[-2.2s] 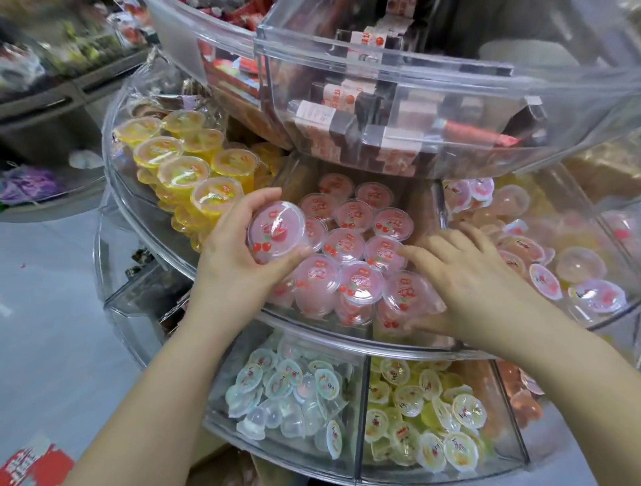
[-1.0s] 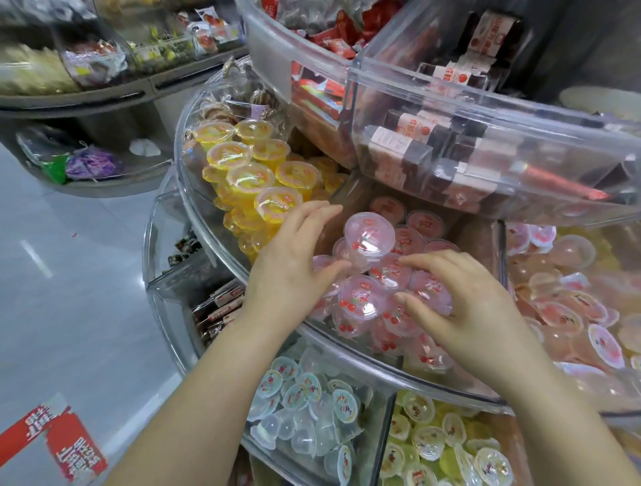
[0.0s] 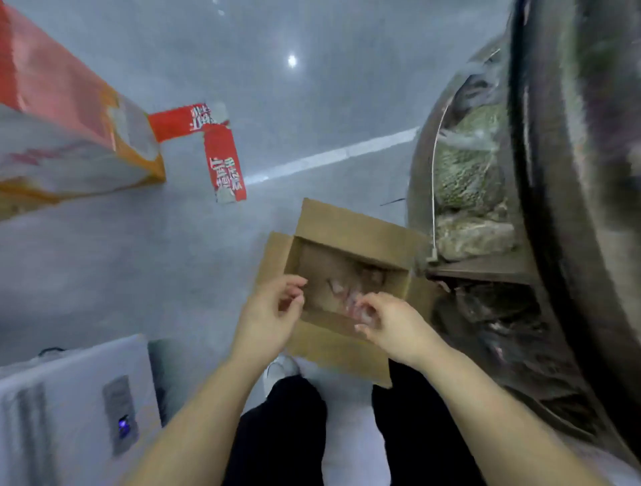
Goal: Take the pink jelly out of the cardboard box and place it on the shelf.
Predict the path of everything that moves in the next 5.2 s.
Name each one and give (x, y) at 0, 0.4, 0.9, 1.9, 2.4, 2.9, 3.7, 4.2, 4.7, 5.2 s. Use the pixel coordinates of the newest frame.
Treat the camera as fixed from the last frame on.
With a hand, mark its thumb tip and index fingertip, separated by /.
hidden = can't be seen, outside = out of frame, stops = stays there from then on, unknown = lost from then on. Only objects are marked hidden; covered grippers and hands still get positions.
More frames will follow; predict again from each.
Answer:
left hand: (298, 301)/(309, 286) (336, 282)/(327, 279) (339, 282)/(338, 277) unknown
right hand: (353, 327)/(353, 306) (354, 297)/(356, 291) (351, 302)/(355, 295) unknown

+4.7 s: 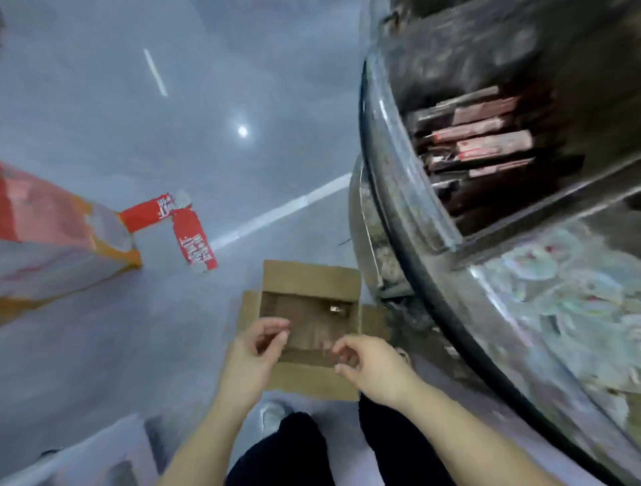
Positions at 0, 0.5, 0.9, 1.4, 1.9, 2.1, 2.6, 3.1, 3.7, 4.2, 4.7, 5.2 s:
pink jelly cup: hidden (315, 341) (317, 334) (294, 316) (286, 322) (276, 326) (635, 301) hidden hidden hidden hidden hidden
pink jelly cup: hidden hidden (330, 322) (313, 306) (315, 323) (316, 322) outside hidden hidden hidden hidden hidden
left hand: (285, 339)/(293, 330) (311, 336)/(311, 334) (317, 342)/(317, 327) (299, 325)/(293, 312) (296, 329)/(293, 310) (292, 337)/(283, 300) outside unknown
right hand: (335, 364)/(329, 353) (331, 328)/(333, 305) (332, 321)/(336, 313) (303, 304)/(328, 310) (315, 316)/(308, 316) (316, 316)/(319, 311) (633, 349)/outside unknown

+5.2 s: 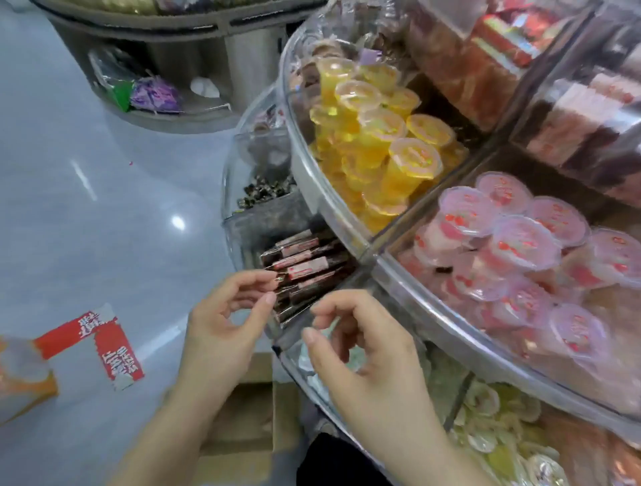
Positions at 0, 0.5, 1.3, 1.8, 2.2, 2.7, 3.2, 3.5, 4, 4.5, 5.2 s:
pink jelly cup: hidden hidden hidden (210, 415) (153, 426) (353, 339) outside (607, 273) (562, 287) (571, 283) (575, 280)
pink jelly cup: hidden (239, 426) (247, 416) (239, 422) (195, 421) (468, 391) outside outside (640, 320) (634, 317) outside
left hand: (274, 295)/(281, 281) (189, 442)/(191, 430) (210, 425)/(204, 422) (220, 421)/(214, 409) (179, 443)/(165, 410) (409, 401)/(368, 311) outside outside/(592, 246) (576, 346)/(553, 250) (537, 301)/(554, 277) (552, 303)/(562, 267)
right hand: (304, 337)/(308, 316) (241, 427)/(242, 423) (243, 420)/(244, 414) (234, 427)/(242, 410) (179, 448)/(183, 397) (412, 398)/(443, 322) (618, 349)/outside (596, 332)/(623, 279) (595, 339)/(629, 293) (606, 347)/(635, 299) (599, 346)/outside

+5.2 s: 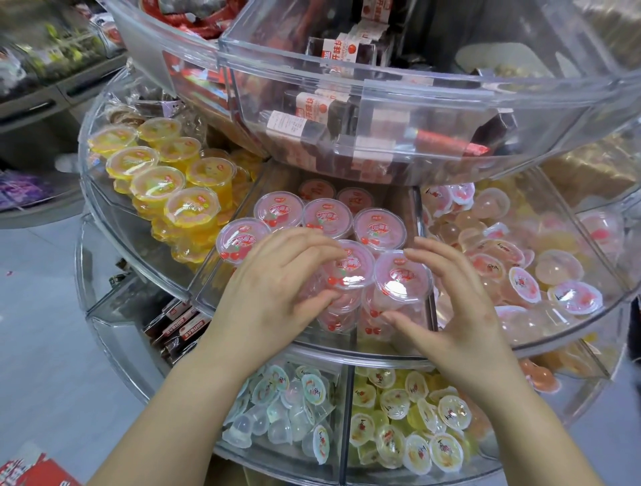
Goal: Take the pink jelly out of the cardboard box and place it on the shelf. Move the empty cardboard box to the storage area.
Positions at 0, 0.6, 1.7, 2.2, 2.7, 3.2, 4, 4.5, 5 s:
open brown cardboard box: (226, 484) (226, 484) outside outside outside outside (128, 71) (190, 39) (241, 15)
left hand: (338, 290)/(336, 257) outside outside outside outside outside (48, 36)/(52, 17) (133, 1)/outside outside
right hand: (384, 311)/(400, 254) outside outside/(178, 474) outside outside outside (120, 39)/(111, 29) (182, 3)/(187, 1) outside

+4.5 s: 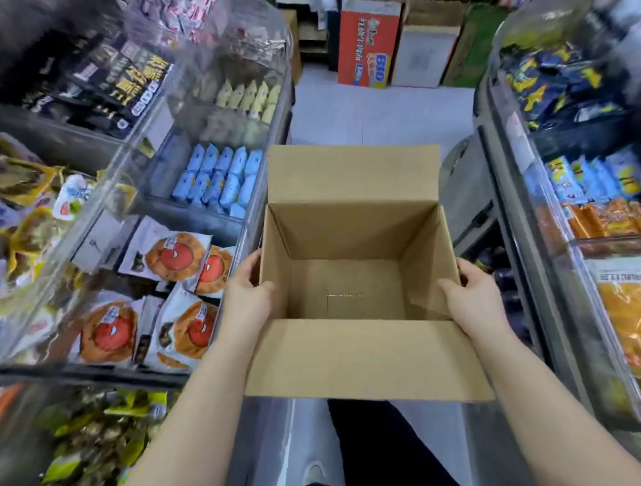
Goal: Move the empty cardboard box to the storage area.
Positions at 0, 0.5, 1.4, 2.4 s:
open brown cardboard box: (359, 267) (372, 86) outside (374, 72)
left hand: (269, 286)/(266, 248) (311, 116)/(309, 89) (357, 6)/outside (353, 78)/(355, 71)
right hand: (443, 277)/(437, 256) (428, 100)/(418, 91) outside (394, 75)/(393, 74)

